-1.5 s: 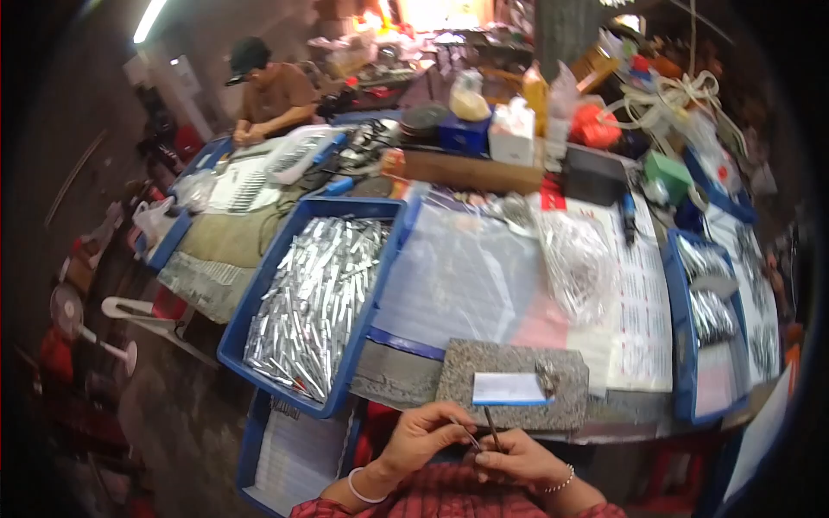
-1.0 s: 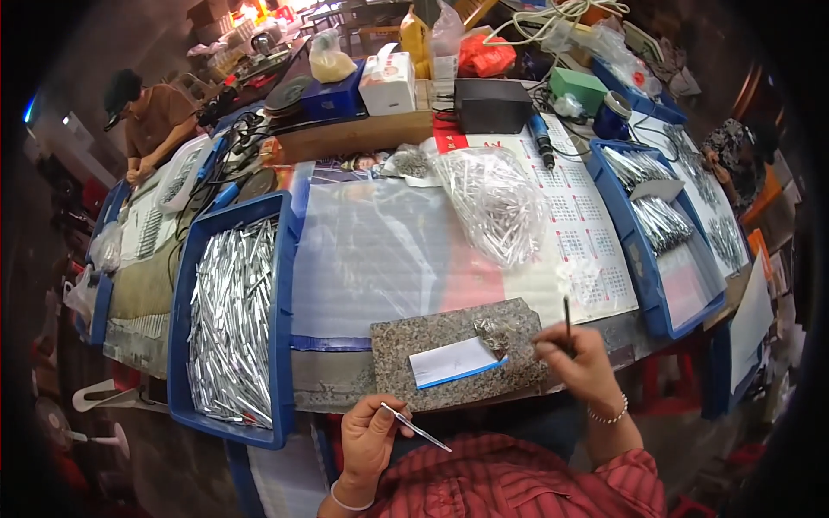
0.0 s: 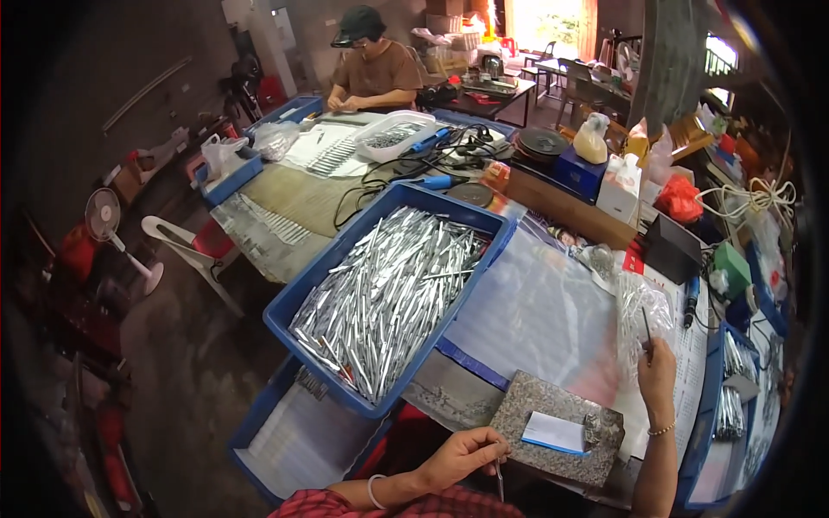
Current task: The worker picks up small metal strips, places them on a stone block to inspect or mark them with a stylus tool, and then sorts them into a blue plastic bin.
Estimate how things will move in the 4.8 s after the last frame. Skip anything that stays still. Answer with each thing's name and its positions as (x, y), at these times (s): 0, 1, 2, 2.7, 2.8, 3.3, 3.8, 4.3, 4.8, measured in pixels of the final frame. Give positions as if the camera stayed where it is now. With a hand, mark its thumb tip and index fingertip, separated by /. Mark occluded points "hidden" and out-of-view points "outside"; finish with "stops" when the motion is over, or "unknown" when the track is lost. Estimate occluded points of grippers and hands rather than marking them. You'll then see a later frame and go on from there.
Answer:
dark thin stylus tool: (646, 329) (605, 453) (606, 467) (536, 504) (530, 501) outside (618, 471) outside (595, 469)
long silver metal strip: (500, 477) (508, 505) (518, 488) (527, 470) (526, 462) (525, 472) (566, 443) (544, 442) (544, 442)
short silver metal piece: hidden (556, 473) (556, 462) (529, 460) (526, 457) (526, 473) hidden hidden hidden
left hand: (497, 448)/(508, 450) (529, 476)/(536, 476) (524, 454)/(536, 453) (526, 442)/(538, 442) (525, 440)/(536, 441) (513, 465)/(522, 461) (527, 447)/(536, 440) (521, 442)/(533, 434) (520, 442)/(536, 432)
right hand: (650, 357)/(649, 351) (557, 475)/(560, 463) (557, 480)/(561, 467) (529, 489)/(538, 468) (522, 489)/(532, 467) (539, 496)/(539, 480) (612, 468)/(603, 452) (598, 470)/(603, 455) (571, 447)/(573, 444)

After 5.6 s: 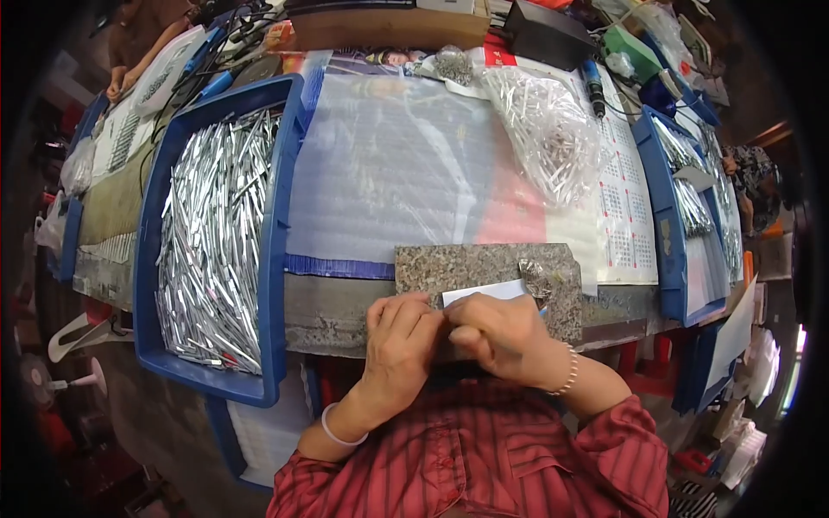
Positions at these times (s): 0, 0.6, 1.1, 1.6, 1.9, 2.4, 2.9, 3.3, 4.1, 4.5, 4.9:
dark thin stylus tool: (533, 328) (509, 320) (600, 320) (566, 314) (534, 346) (463, 368) (421, 394) (396, 414) (395, 409) (394, 412) (404, 417)
long silver metal strip: (463, 323) (451, 324) (481, 320) (478, 364) (459, 391) (275, 411) (233, 389) (280, 420) (218, 359) hidden hidden
left hand: (435, 333)/(441, 317) (436, 327)/(439, 319) (430, 324)/(433, 317) (437, 379)/(435, 374) (435, 401)/(431, 393) (275, 419)/(274, 416) (236, 408)/(231, 408) (272, 445)/(264, 445) (217, 373)/(215, 371) (217, 416)/(210, 409) (185, 359)/(179, 344)
right hand: (456, 342)/(470, 329) (478, 325)/(471, 313) (574, 307)/(558, 309) (515, 351)/(505, 340) (488, 375)/(480, 373) (446, 400)/(441, 391) (417, 416)/(413, 408) (397, 428)/(393, 420) (406, 423)/(404, 411) (407, 423)/(404, 411) (418, 428)/(412, 416)

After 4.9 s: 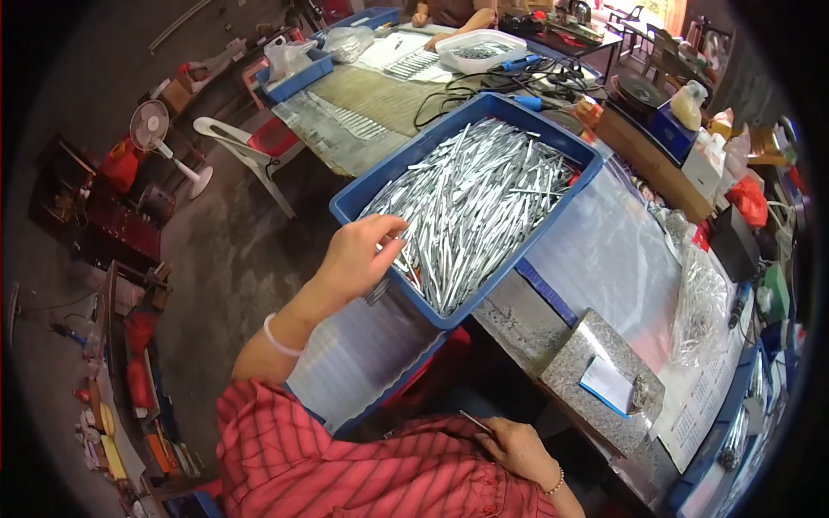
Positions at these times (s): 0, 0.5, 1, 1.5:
dark thin stylus tool: (477, 423) (489, 429) (588, 421) (649, 448)
left hand: (398, 241)/(402, 229) (414, 237)/(412, 216) (505, 306)/(518, 279) (592, 448)/(616, 421)
right hand: (479, 438)/(481, 427) (488, 445)/(497, 439) (544, 424)/(549, 411) (613, 436)/(617, 434)

